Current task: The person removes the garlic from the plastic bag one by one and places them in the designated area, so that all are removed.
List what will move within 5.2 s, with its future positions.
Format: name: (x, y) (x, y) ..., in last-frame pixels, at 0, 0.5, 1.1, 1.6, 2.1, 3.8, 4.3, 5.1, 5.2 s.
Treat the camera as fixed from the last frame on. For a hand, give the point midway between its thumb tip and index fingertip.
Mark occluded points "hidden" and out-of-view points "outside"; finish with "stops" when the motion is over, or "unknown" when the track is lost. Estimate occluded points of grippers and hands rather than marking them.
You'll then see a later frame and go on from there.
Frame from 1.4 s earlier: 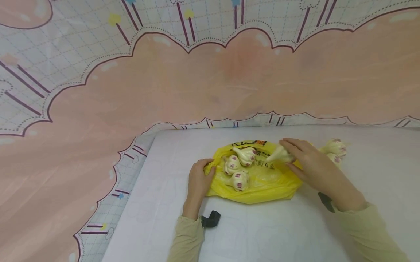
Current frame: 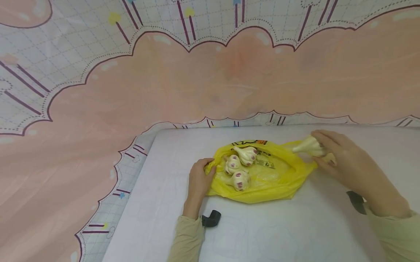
white garlic bulb with purple marks: (312, 147) (323, 146) (338, 148) (350, 149) (358, 150) (366, 161) (363, 159) stops
right hand: (308, 148) (321, 147) (336, 147) (347, 149) (351, 148) (363, 161) (361, 160) (357, 156) (355, 154)

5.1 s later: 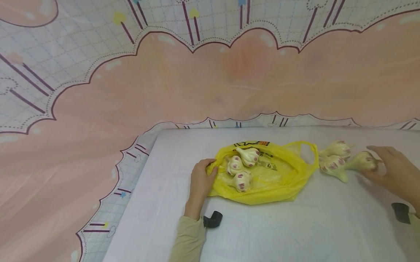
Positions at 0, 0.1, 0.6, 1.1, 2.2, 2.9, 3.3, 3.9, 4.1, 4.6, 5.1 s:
right hand: (360, 159) (358, 157) (353, 150) (343, 146) (312, 149) (294, 153) (283, 155) (274, 156) (271, 156) (262, 159) (254, 160)

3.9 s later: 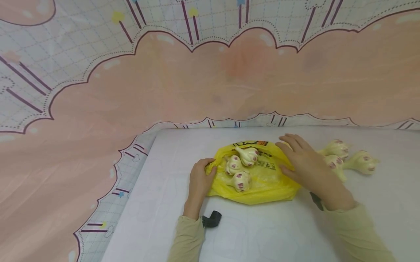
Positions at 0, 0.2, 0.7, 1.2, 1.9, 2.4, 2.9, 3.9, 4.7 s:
white garlic bulb with purple marks: (248, 156) (248, 156) (248, 156) (248, 156) (247, 157) (247, 159) (247, 162) (255, 160) (265, 159)
right hand: (273, 155) (270, 156) (261, 158) (253, 159) (246, 159) (244, 161) (244, 162) (252, 160) (263, 158)

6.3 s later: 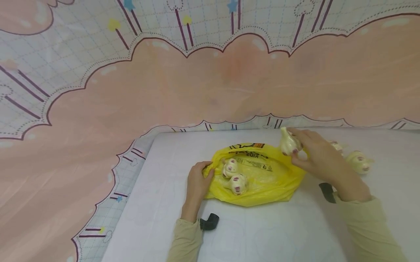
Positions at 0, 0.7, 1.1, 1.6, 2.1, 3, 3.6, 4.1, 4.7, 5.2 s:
white garlic bulb with purple marks: (289, 144) (301, 142) (305, 140) (309, 140) (314, 140) (308, 147) (305, 151) stops
right hand: (285, 142) (295, 141) (302, 138) (306, 137) (309, 137) (305, 146) (300, 150) (300, 149) (305, 147) (307, 142)

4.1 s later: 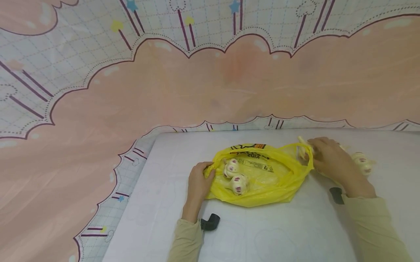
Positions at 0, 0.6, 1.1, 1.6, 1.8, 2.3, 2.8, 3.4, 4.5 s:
right hand: (302, 150) (306, 148) (309, 143) (306, 141) (303, 142) (289, 148) (278, 154) (264, 158) (241, 169)

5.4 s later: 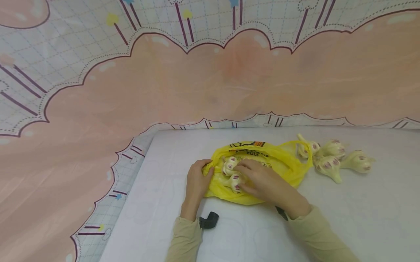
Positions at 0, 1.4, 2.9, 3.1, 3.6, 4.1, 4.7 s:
white garlic bulb with purple marks: (237, 183) (236, 184) (244, 183) (247, 182) (254, 179) (263, 174) (272, 170)
right hand: (231, 179) (226, 185) (234, 183) (238, 181) (245, 178) (253, 174) (264, 170)

